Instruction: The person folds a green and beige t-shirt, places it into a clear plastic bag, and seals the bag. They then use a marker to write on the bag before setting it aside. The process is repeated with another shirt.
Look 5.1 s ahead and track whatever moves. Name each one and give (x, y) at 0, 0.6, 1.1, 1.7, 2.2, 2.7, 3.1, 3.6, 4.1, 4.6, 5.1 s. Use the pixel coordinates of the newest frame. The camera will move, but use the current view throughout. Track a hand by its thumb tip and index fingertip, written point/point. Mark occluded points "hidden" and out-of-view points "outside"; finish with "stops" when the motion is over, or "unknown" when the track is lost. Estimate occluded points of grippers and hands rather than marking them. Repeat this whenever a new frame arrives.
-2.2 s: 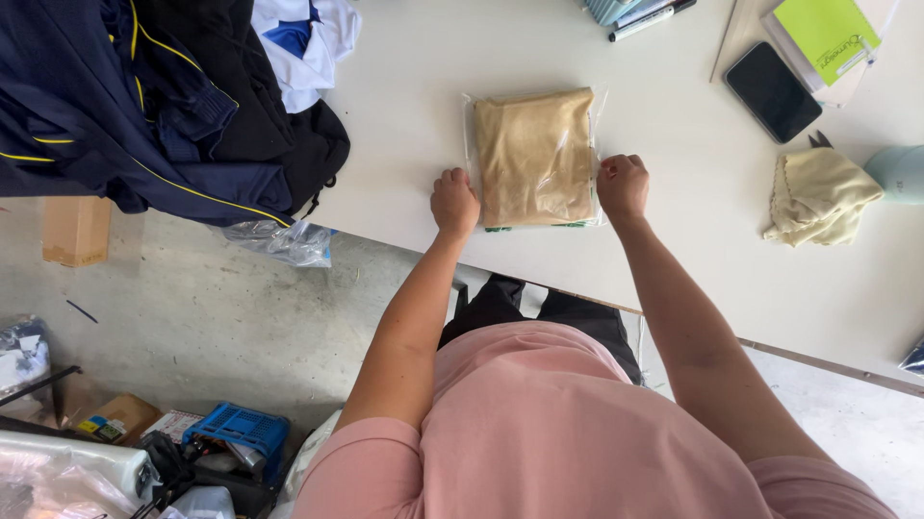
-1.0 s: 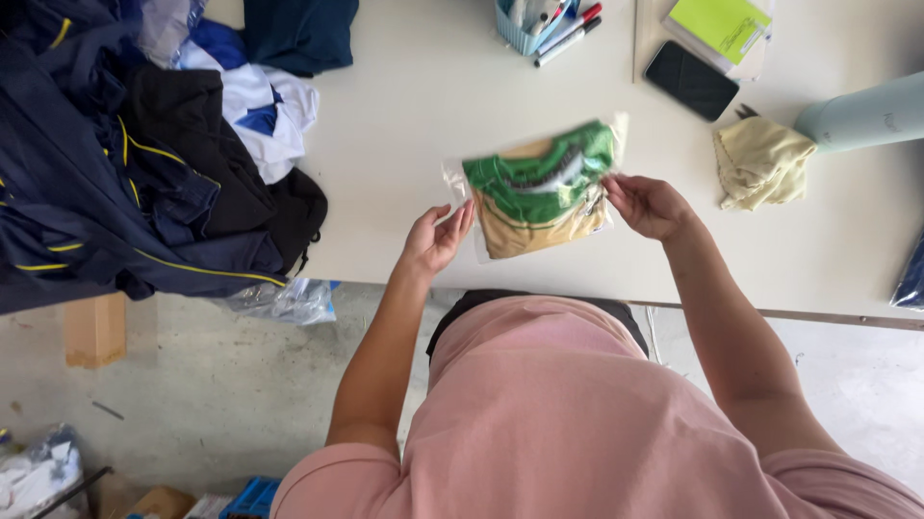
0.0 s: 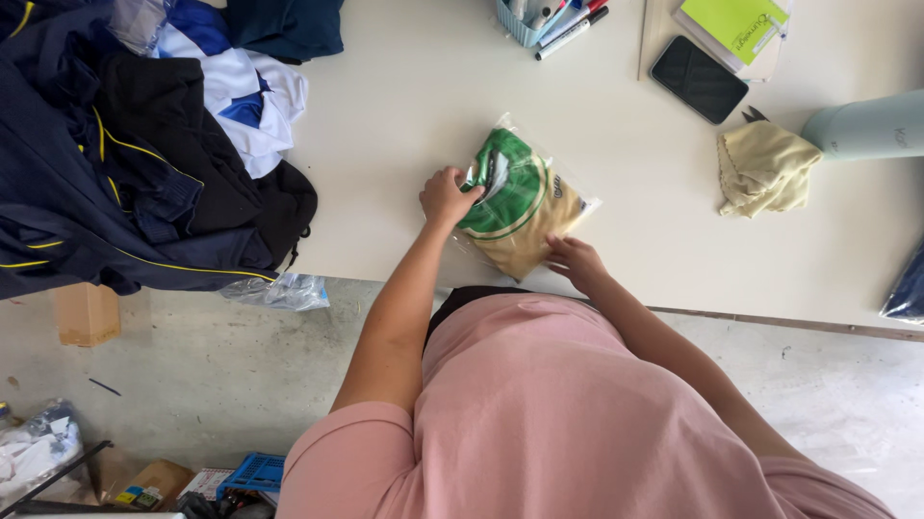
green and beige t-shirt in clear plastic bag: (520, 202) (622, 172) (709, 178) (676, 153) (669, 190) (642, 213) (625, 215) (559, 199) (543, 121) (530, 146) (530, 178)
left hand: (479, 192)/(458, 178) (489, 217)/(498, 215) (496, 198)/(537, 191) (562, 204)/(581, 183) (558, 216)/(559, 226) (555, 200)/(545, 230) (535, 226)/(529, 221) (502, 231)/(519, 210) (511, 212)/(496, 211) (498, 230)/(495, 191) (489, 203)/(483, 187)
right hand: (554, 239)/(554, 241) (621, 199)/(633, 135) (729, 222)/(772, 128) (745, 241)/(797, 172) (776, 223)/(799, 168) (744, 225)/(740, 201) (667, 279)/(679, 218) (576, 255)/(571, 253) (601, 193)/(608, 184) (577, 222)/(576, 216) (572, 183)/(577, 170)

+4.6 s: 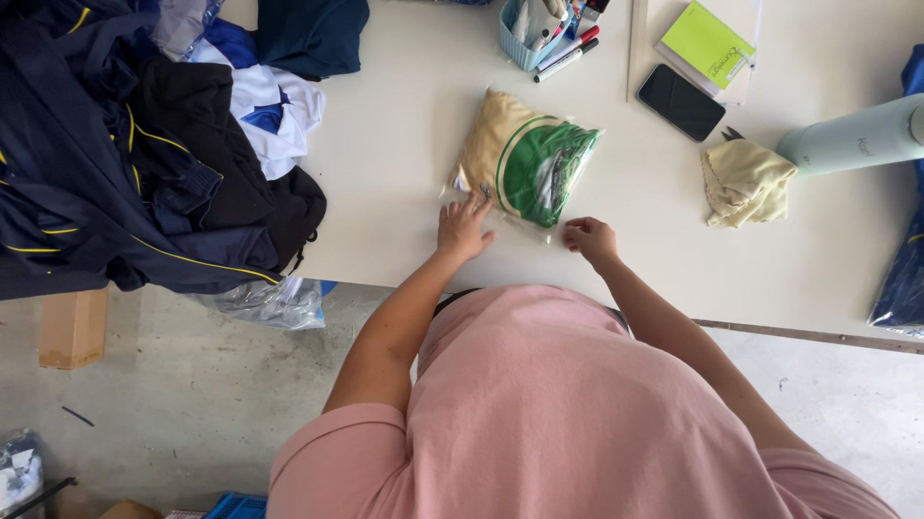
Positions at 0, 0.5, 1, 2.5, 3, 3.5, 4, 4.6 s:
green and beige t-shirt in clear plastic bag: (523, 160) (524, 185) (542, 202) (518, 193) (501, 196) (485, 213) (481, 221) (483, 224)
left hand: (496, 233)/(492, 198) (487, 202)/(482, 188) (445, 222)/(443, 214) (505, 184)/(509, 156) (484, 199)/(468, 168) (488, 204)/(473, 156) (503, 189)/(492, 150) (513, 197)/(510, 177)
right hand: (568, 227)/(567, 224) (562, 180)/(566, 170) (566, 262)/(563, 245) (623, 265)/(627, 255) (557, 260)/(555, 257) (566, 222)/(576, 205) (573, 225)/(604, 213) (556, 204)/(550, 203)

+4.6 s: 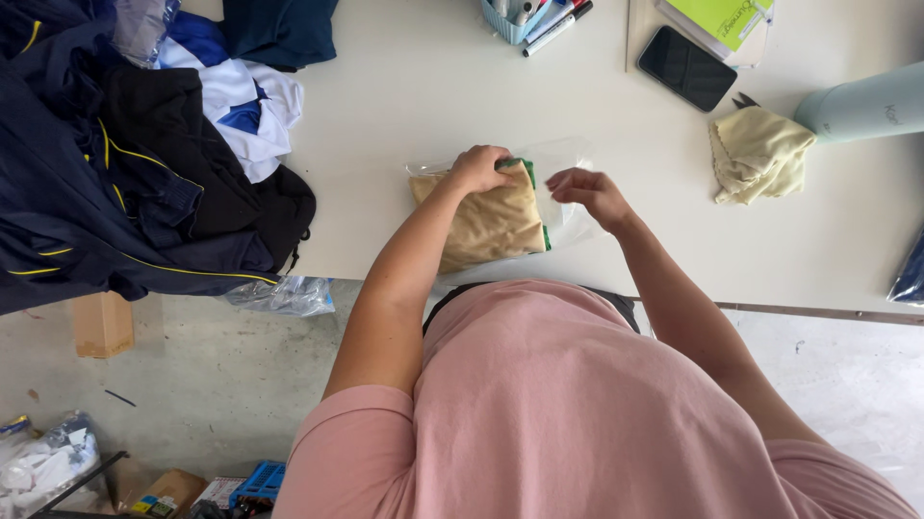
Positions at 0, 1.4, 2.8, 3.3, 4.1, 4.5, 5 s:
green and beige t-shirt in clear plastic bag: (487, 215) (476, 179) (485, 187) (487, 189) (493, 187) (490, 188) (493, 234)
left hand: (515, 187)/(511, 164) (445, 228)/(453, 196) (497, 259)/(490, 213) (517, 272)/(524, 227) (527, 273)/(543, 200) (530, 269)/(538, 194) (515, 172)/(492, 129)
right hand: (561, 195)/(555, 194) (504, 232)/(512, 237) (557, 230)/(553, 204) (616, 220)/(585, 220) (563, 286)/(560, 282) (567, 291)/(570, 290) (576, 271)/(571, 278)

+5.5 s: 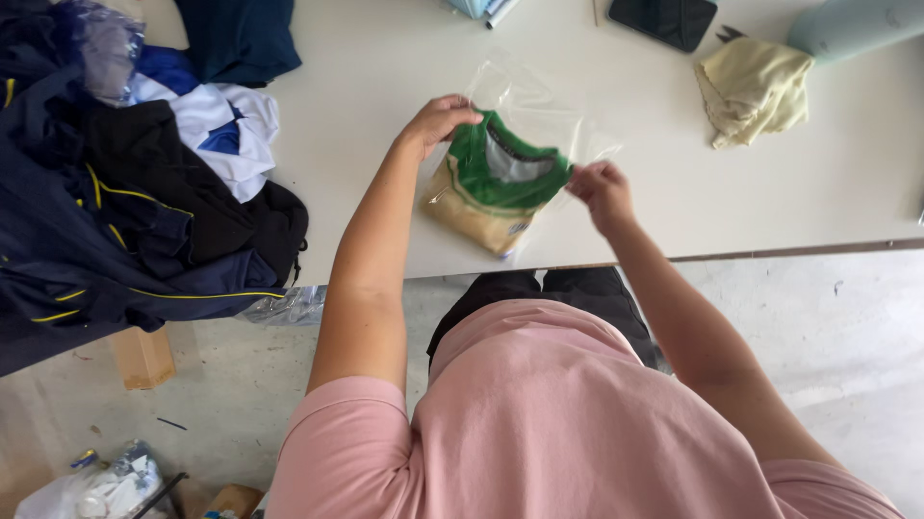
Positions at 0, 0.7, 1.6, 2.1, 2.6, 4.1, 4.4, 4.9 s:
green and beige t-shirt in clear plastic bag: (498, 176) (491, 144) (492, 148) (495, 153) (500, 154) (498, 148) (507, 156) (502, 168)
left hand: (478, 120)/(476, 115) (449, 259)/(469, 238) (452, 259)/(462, 250) (458, 256)/(453, 252) (444, 213)/(441, 220) (458, 239)/(457, 226) (455, 239)/(451, 235) (428, 144)/(413, 127)
right hand: (582, 170)/(588, 170) (602, 218)/(579, 208) (595, 225)/(576, 224) (578, 234)/(575, 228) (576, 187)/(581, 191) (570, 195)/(557, 181) (588, 192)/(578, 183) (549, 95)/(551, 66)

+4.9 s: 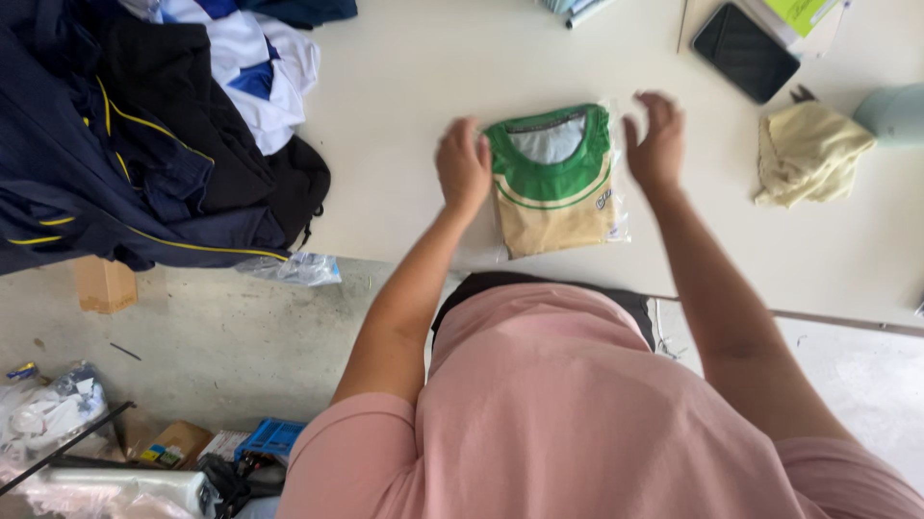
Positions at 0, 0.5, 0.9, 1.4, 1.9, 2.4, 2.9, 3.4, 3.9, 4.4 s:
white marker with black cap: (589, 12) (589, 12) outside (597, 88) (602, 199) (613, 178) (754, 134) (616, 193) (605, 196) (625, 198)
left hand: (487, 138)/(476, 117) (546, 198)/(526, 140) (551, 234)/(555, 165) (546, 179)/(533, 144) (575, 228)/(578, 235) (587, 207)/(581, 232) (546, 201)/(525, 189) (553, 225)/(548, 175) stops
right hand: (624, 118)/(636, 91) (551, 172)/(558, 133) (580, 37)/(575, 3) (601, 105)/(614, 100) (572, 209)/(578, 214) (588, 174)/(597, 189) (741, 112)/(733, 129) (585, 185)/(598, 187) (574, 187)/(588, 187) (592, 186)/(605, 188)

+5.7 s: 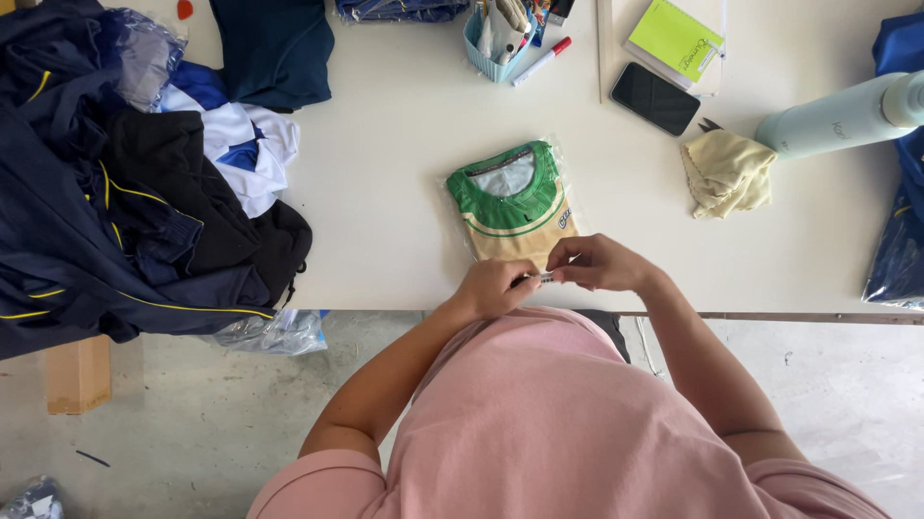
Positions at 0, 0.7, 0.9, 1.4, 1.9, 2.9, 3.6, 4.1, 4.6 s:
green and beige t-shirt in clear plastic bag: (513, 206) (513, 206) (517, 213) (591, 231) (642, 229) outside stops
white marker with black cap: (540, 277) (483, 231) (439, 223) (492, 145) stops
left hand: (534, 282)/(534, 281) (479, 242)/(470, 233) (442, 244)/(429, 227) (482, 237)/(470, 220) (489, 238)/(478, 238) (478, 227)/(468, 231) (468, 213)/(458, 224) (470, 225)/(460, 226) (465, 223)/(455, 226)
right hand: (557, 274)/(553, 269) (588, 226)/(606, 218) (570, 259)/(590, 252) (611, 271)/(610, 254) (649, 243)/(664, 216) unknown

